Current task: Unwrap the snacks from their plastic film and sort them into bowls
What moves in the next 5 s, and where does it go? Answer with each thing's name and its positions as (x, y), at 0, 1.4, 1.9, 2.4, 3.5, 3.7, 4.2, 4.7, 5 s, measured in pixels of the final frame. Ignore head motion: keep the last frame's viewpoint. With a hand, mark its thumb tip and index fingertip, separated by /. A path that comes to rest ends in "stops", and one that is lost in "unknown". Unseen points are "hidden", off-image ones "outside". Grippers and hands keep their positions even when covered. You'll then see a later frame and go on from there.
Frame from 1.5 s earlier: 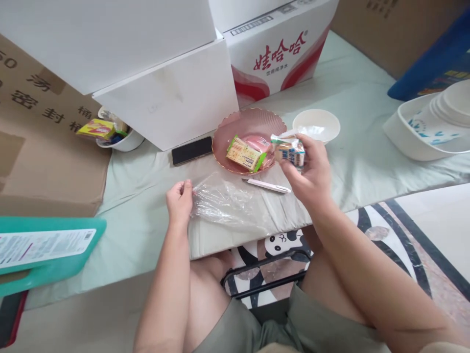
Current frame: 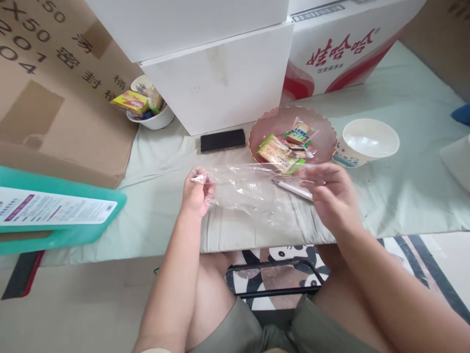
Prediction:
clear plastic film sheet: (253, 194) (274, 198) (272, 200) (271, 204) (269, 205) (264, 207) (265, 208) (252, 215) (245, 216)
left hand: (209, 171)/(204, 178) (224, 177)/(218, 179) (231, 182)/(223, 165) (231, 178)/(223, 178) (224, 175)/(221, 168) (230, 185)/(224, 167) (226, 192)/(221, 180) (210, 195)/(204, 187) (205, 207)/(203, 195)
right hand: (308, 184)/(314, 175) (322, 184)/(325, 191) (315, 185)/(325, 167) (310, 188)/(316, 189) (312, 190)/(314, 195) (308, 197)/(304, 201) (307, 195)/(303, 198) (297, 203)/(294, 203) (296, 215)/(288, 215)

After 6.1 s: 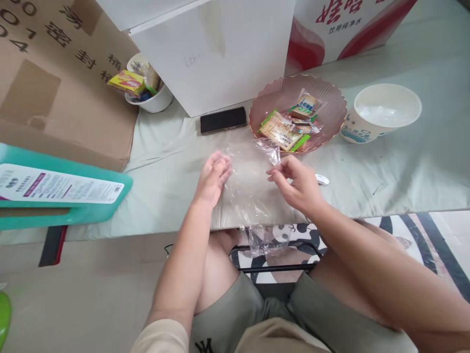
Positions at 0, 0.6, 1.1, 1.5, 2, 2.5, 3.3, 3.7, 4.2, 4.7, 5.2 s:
clear plastic film sheet: (251, 191) (257, 186) (259, 190) (253, 183) (252, 181) (260, 178) (256, 191) (263, 175) (270, 178) (274, 177) (354, 93)
left hand: (227, 161)/(223, 153) (251, 177)/(249, 170) (241, 176)/(242, 179) (237, 168)/(237, 165) (237, 178)/(226, 144) (250, 174)/(250, 173) (238, 185)/(246, 172) (230, 160)/(225, 155) (275, 180)/(270, 165) (278, 170)/(273, 166) (350, 99)/(346, 97)
right hand: (271, 173)/(276, 175) (270, 171)/(270, 172) (273, 169)/(276, 175) (285, 167)/(276, 171) (270, 182)/(269, 171) (271, 175)/(270, 175) (270, 189)/(269, 182) (277, 187)/(274, 191) (275, 182)/(268, 187) (282, 175)/(281, 171) (321, 149)/(314, 158)

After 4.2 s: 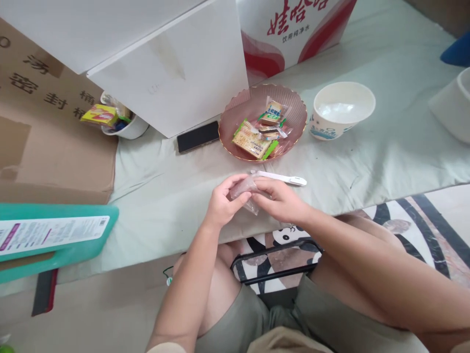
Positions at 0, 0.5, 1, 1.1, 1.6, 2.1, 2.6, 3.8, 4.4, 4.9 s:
clear plastic film sheet: (246, 192) (251, 190) (307, 104) (361, 76) (367, 78) (342, 108) (349, 104) stops
white bowl of yellow snack packets: (123, 120) (123, 120) (123, 120) (123, 120) (123, 120) (123, 120) (123, 120) (114, 130) (123, 150) (161, 184)
green-edged cracker packet: (123, 111) (123, 111) (123, 111) (123, 111) (123, 111) (123, 111) (123, 111) (123, 111) (118, 122) (165, 153)
clear plastic film wrap: hidden hidden hidden hidden hidden hidden hidden (115, 103) (116, 123) (160, 154)
left hand: (251, 193)/(247, 177) (250, 183)/(249, 179) (296, 112)/(289, 112) (333, 93)/(342, 90) (357, 68)/(358, 71) (334, 112)/(341, 116) (370, 68)/(350, 86) (132, 190)/(134, 203) (147, 189)/(139, 202) (170, 201)/(167, 210)
right hand: (249, 197)/(244, 202) (257, 187)/(256, 182) (286, 158)/(282, 167) (287, 156)/(285, 166) (272, 170)/(276, 174) (271, 173)/(277, 180) (275, 175)/(277, 182) (115, 130)/(118, 117) (134, 149)/(127, 141) (182, 182)/(168, 178)

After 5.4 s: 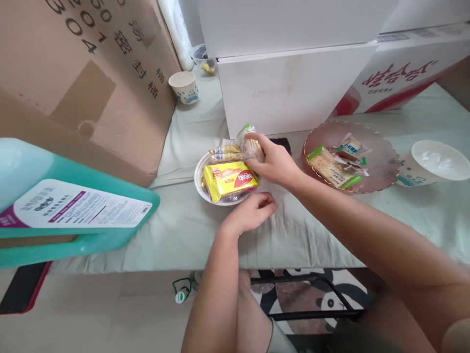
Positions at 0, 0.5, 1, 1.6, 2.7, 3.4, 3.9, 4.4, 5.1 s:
green-edged cracker packet: (251, 145) (304, 183) (313, 203) (315, 195) (299, 195) (285, 185) (321, 215) (314, 216) (322, 223)
clear plastic film wrap: (251, 145) (302, 181) (313, 203) (315, 195) (299, 195) (285, 185) (321, 215) (314, 214) (346, 226)
white utility knife: (364, 210) (364, 210) (364, 210) (342, 203) (313, 194) (313, 216) (352, 206) (382, 215) (382, 215)
left hand: (279, 206)/(271, 213) (268, 179)/(267, 179) (312, 202)/(295, 178) (314, 199)/(299, 180) (297, 198)/(287, 192) (277, 190)/(259, 185) (294, 209)/(281, 196) (292, 203)/(299, 199) (294, 219)/(297, 207)
right hand: (250, 163)/(245, 139) (307, 190)/(316, 157) (327, 216)/(326, 199) (349, 211)/(341, 203) (315, 204)/(315, 200) (317, 225)/(312, 226) (356, 210)/(348, 202) (327, 215)/(317, 200) (361, 223)/(354, 213)

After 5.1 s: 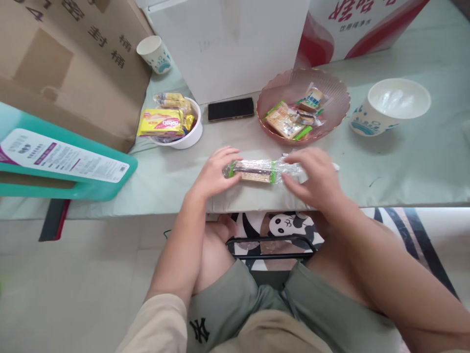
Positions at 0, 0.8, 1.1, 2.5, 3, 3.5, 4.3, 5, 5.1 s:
green-edged cracker packet: (253, 171) (247, 167) (250, 165) (244, 168) (249, 173) (297, 104) stops
clear plastic film wrap: (273, 172) (249, 158) (245, 154) (240, 169) (242, 162) (253, 167) (255, 169) (255, 182) (255, 181)
left hand: (236, 172)/(240, 161) (237, 122)/(233, 133) (229, 121)/(226, 134) (219, 153)/(219, 155) (219, 149)/(220, 154) (225, 147)/(225, 152) (248, 177)/(257, 170) (243, 205)/(250, 186) (243, 204)/(249, 187)
right hand: (286, 168)/(284, 160) (252, 169)/(245, 157) (251, 167)/(250, 172) (246, 174)/(245, 152) (255, 175)/(252, 165) (312, 84)/(313, 68) (286, 186)/(272, 183) (299, 205)/(285, 188) (303, 227)/(279, 220)

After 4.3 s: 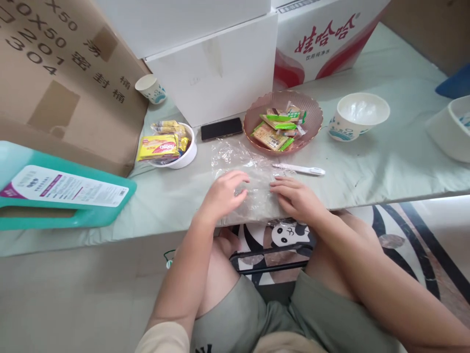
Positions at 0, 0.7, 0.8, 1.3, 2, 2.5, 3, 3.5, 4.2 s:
clear plastic film wrap: (248, 181) (250, 193) (250, 192) (243, 190) (240, 167) (236, 168) (243, 178) (234, 177) (236, 181)
left hand: (242, 189)/(250, 182) (240, 216)/(246, 198) (241, 216)/(245, 198) (238, 204)/(241, 187) (214, 183)/(219, 185) (206, 165)/(209, 173) (203, 168)/(206, 179) (205, 164)/(206, 167) (203, 163)/(201, 162)
right hand: (278, 194)/(266, 192) (291, 211)/(276, 196) (299, 232)/(275, 228) (271, 213)/(261, 214) (276, 168)/(273, 178) (274, 163)/(271, 169) (278, 168)/(281, 163) (253, 195)/(238, 180) (259, 201)/(243, 190)

